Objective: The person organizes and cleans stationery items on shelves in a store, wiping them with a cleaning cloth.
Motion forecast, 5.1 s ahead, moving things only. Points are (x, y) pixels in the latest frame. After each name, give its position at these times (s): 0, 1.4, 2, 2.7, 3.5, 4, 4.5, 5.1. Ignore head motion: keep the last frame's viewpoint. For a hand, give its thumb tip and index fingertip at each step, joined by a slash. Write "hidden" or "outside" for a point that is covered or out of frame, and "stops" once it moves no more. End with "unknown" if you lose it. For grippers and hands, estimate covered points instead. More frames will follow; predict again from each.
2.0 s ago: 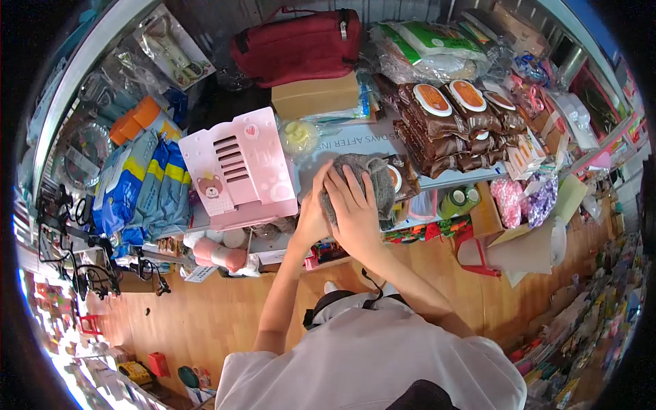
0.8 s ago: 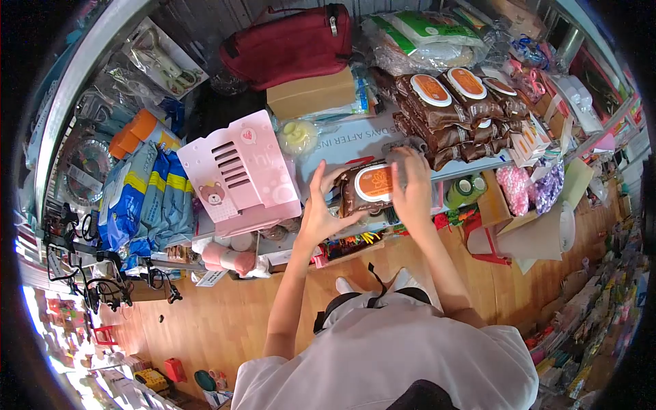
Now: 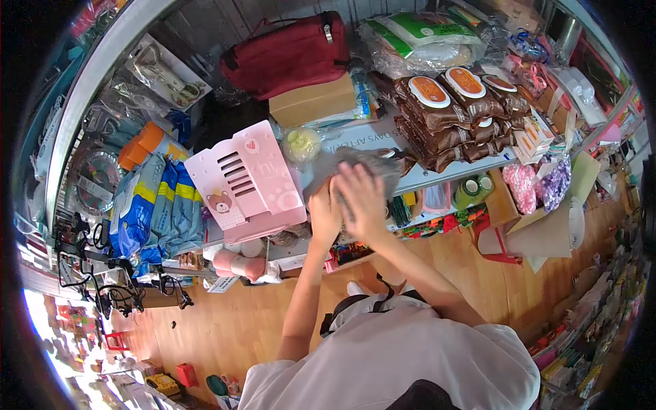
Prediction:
grey cleaning cloth: (359, 174) (409, 174) (422, 200) (404, 198) (397, 228) (455, 253) (469, 250) (484, 262)
brown wet wipes pack: (374, 176) (366, 180) (372, 216) (367, 225) (404, 193) (367, 169) (365, 141) (359, 146)
left hand: (336, 180)/(334, 167) (367, 207)/(360, 168) (353, 193)/(363, 185) (341, 221)/(352, 207) (372, 234)/(358, 210) (390, 200)/(367, 159) (401, 152)/(358, 125) (414, 114)/(421, 93)
right hand: (341, 203)/(340, 174) (393, 193)/(393, 174) (372, 222)/(381, 181) (375, 227)/(373, 189) (375, 269)/(366, 232) (482, 238)/(459, 227) (496, 235)/(476, 225) (513, 245)/(496, 235)

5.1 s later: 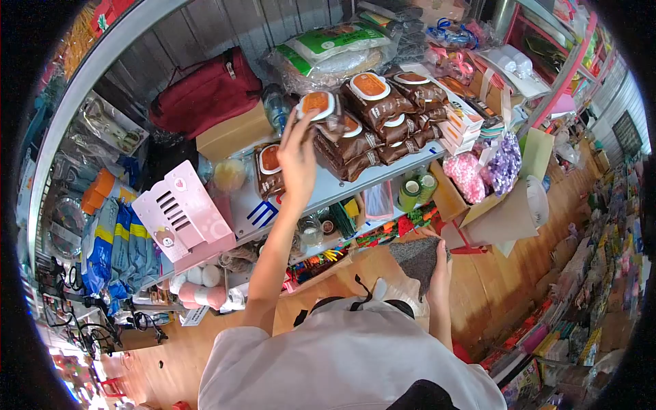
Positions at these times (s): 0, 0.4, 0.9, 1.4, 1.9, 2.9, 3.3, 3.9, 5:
grey cleaning cloth: (416, 261) (430, 214) (295, 250) (299, 237) (283, 239) (292, 233) (303, 223) (307, 245) (343, 294)
brown wet wipes pack: (319, 113) (327, 208) (271, 265) (279, 240) (308, 277) (301, 272) (307, 271) (316, 272) (326, 232)
left hand: (309, 130)/(311, 110) (284, 227)/(291, 209) (245, 246)/(255, 230) (260, 258)/(256, 224) (261, 249)/(295, 229) (253, 249)/(276, 225) (264, 246)/(289, 223) (293, 254)/(315, 241) (289, 254)/(257, 210)
right hand: (445, 240)/(426, 232) (468, 210)/(444, 186) (282, 298)/(263, 264) (279, 269)/(274, 225) (283, 265)/(263, 230) (300, 248)/(286, 219) (308, 235)/(303, 195) (284, 278)/(275, 237) (376, 250)/(345, 241)

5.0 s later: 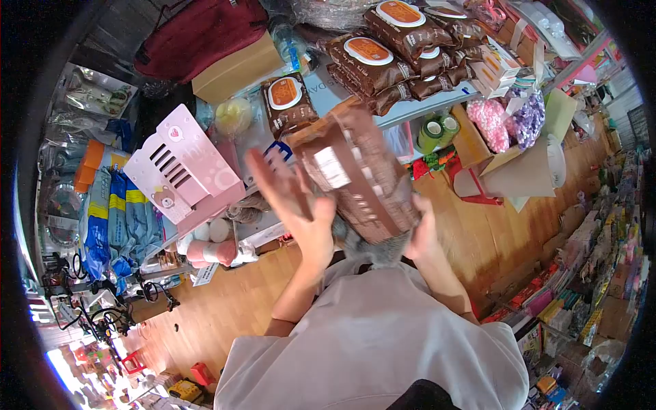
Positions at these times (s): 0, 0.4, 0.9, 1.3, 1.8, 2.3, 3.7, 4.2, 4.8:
grey cleaning cloth: (377, 248) (389, 245) (345, 207) (335, 199) (314, 212) (306, 201) (396, 232) (392, 231) (392, 239)
brown wet wipes pack: (355, 174) (349, 189) (330, 176) (319, 190) (308, 184) (316, 217) (280, 96) (284, 92) (278, 86)
left hand: (322, 205)/(272, 151) (300, 181)/(329, 170) (278, 187)/(327, 158) (279, 186)/(312, 157) (280, 199)/(306, 174) (282, 200)/(303, 175) (297, 64)/(268, 67) (296, 58)/(267, 56) (408, 97)/(329, 42)
right hand: (416, 196)/(378, 184) (390, 205)/(379, 210) (333, 256)/(323, 211) (327, 237)/(320, 176) (306, 258)/(291, 215) (304, 222)/(285, 184) (396, 227)/(386, 209) (389, 228)/(378, 212) (385, 233)/(375, 214)

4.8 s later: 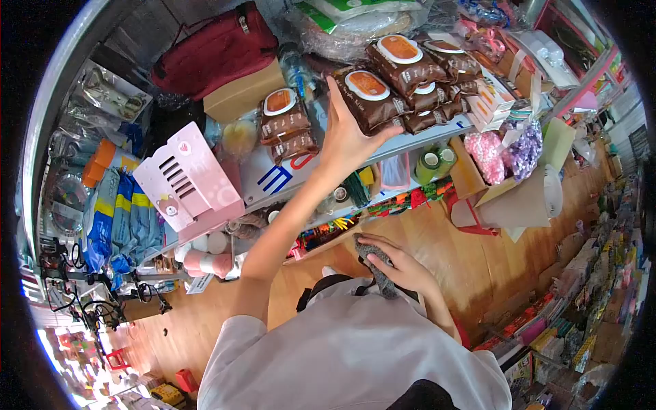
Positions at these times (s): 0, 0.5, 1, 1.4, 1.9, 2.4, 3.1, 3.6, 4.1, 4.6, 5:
grey cleaning cloth: (377, 264) (409, 247) (406, 197) (419, 177) (397, 156) (398, 164) (419, 175) (427, 188) (358, 250) (379, 223) (365, 242)
brown wet wipes pack: (367, 95) (352, 102) (367, 194) (374, 214) (377, 207) (379, 220) (395, 233) (386, 217) (330, 219) (347, 230) (338, 210)
left hand: (399, 132)/(330, 77) (361, 130)/(336, 92) (300, 266)/(318, 165) (369, 250)/(343, 187) (372, 230)/(353, 184) (372, 239)/(364, 190) (359, 253)/(368, 208) (382, 275)/(365, 208) (310, 253)/(339, 207) (325, 261)/(339, 215) (324, 233)/(345, 209)
right hand: (371, 258)/(363, 241) (412, 243)/(404, 228) (404, 229)/(397, 182) (418, 199)/(433, 145) (385, 178)/(396, 132) (391, 188)/(395, 147) (444, 188)/(423, 172) (436, 194)/(411, 179) (347, 276)/(359, 229) (372, 257)/(389, 200) (354, 268)/(370, 207)

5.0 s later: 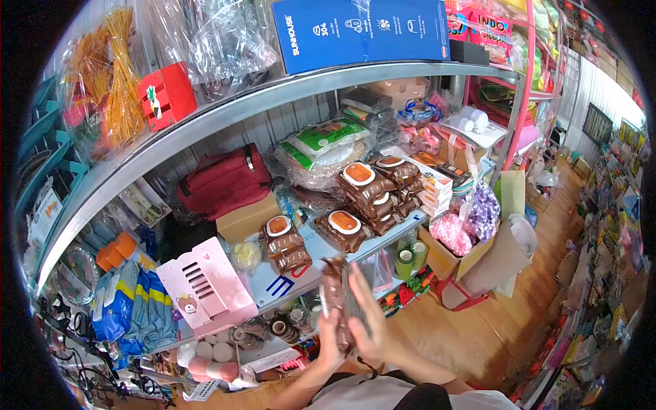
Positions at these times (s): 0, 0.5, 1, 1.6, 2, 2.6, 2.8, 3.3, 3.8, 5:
grey cleaning cloth: (354, 297) (357, 305) (355, 268) (403, 343) (392, 302) (348, 324) (359, 329) (382, 315) (369, 298) (338, 265)
brown wet wipes pack: (334, 302) (345, 310) (351, 307) (354, 316) (318, 311) (315, 309) (316, 313) (342, 278) (336, 269) (310, 242)
left hand: (326, 313)/(339, 298) (357, 318)/(335, 294) (349, 320)/(328, 295) (336, 340)/(313, 281) (286, 317)/(310, 296) (292, 310)/(319, 293) (280, 312)/(307, 295) (324, 294)/(329, 286) (298, 283)/(281, 264) (288, 267)/(272, 250)
right hand: (350, 317)/(352, 275) (357, 303)/(356, 264) (360, 285)/(351, 282) (403, 303)/(366, 304) (392, 300)/(385, 287) (339, 341)/(335, 306) (352, 339)/(358, 307) (375, 290)/(371, 285) (364, 280)/(365, 269) (337, 245)/(338, 239)

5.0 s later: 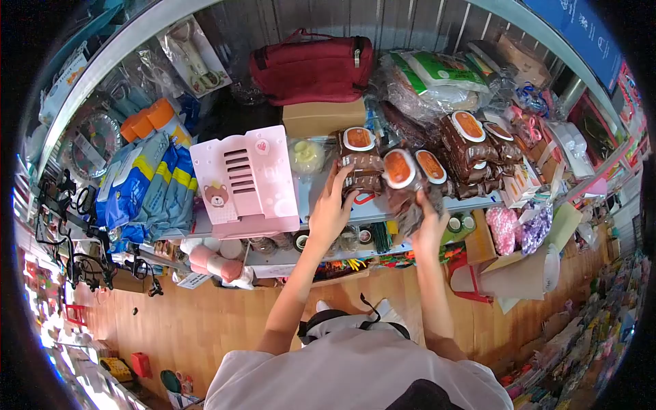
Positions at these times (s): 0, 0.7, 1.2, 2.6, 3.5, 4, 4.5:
grey cleaning cloth: (412, 213) (442, 203) (458, 204) (474, 258) (437, 246) (435, 253) (429, 255)
brown wet wipes pack: (401, 176) (402, 195) (403, 192) (407, 172) stops
brown wet wipes pack: (432, 170) (430, 174) (440, 175) (408, 259) (402, 265) (402, 276) (385, 269)
left hand: (356, 192)/(349, 165) (369, 211)/(356, 179) (392, 226)/(408, 218) (377, 249)/(408, 240) (384, 269)/(401, 247) (411, 305)/(392, 227) (390, 280)/(388, 246)
right hand: (423, 192)/(424, 185) (440, 212)/(445, 182) (455, 199)/(464, 197) (464, 261)/(476, 236) (432, 243)/(441, 225) (415, 262)/(414, 256) (401, 278)/(405, 249)

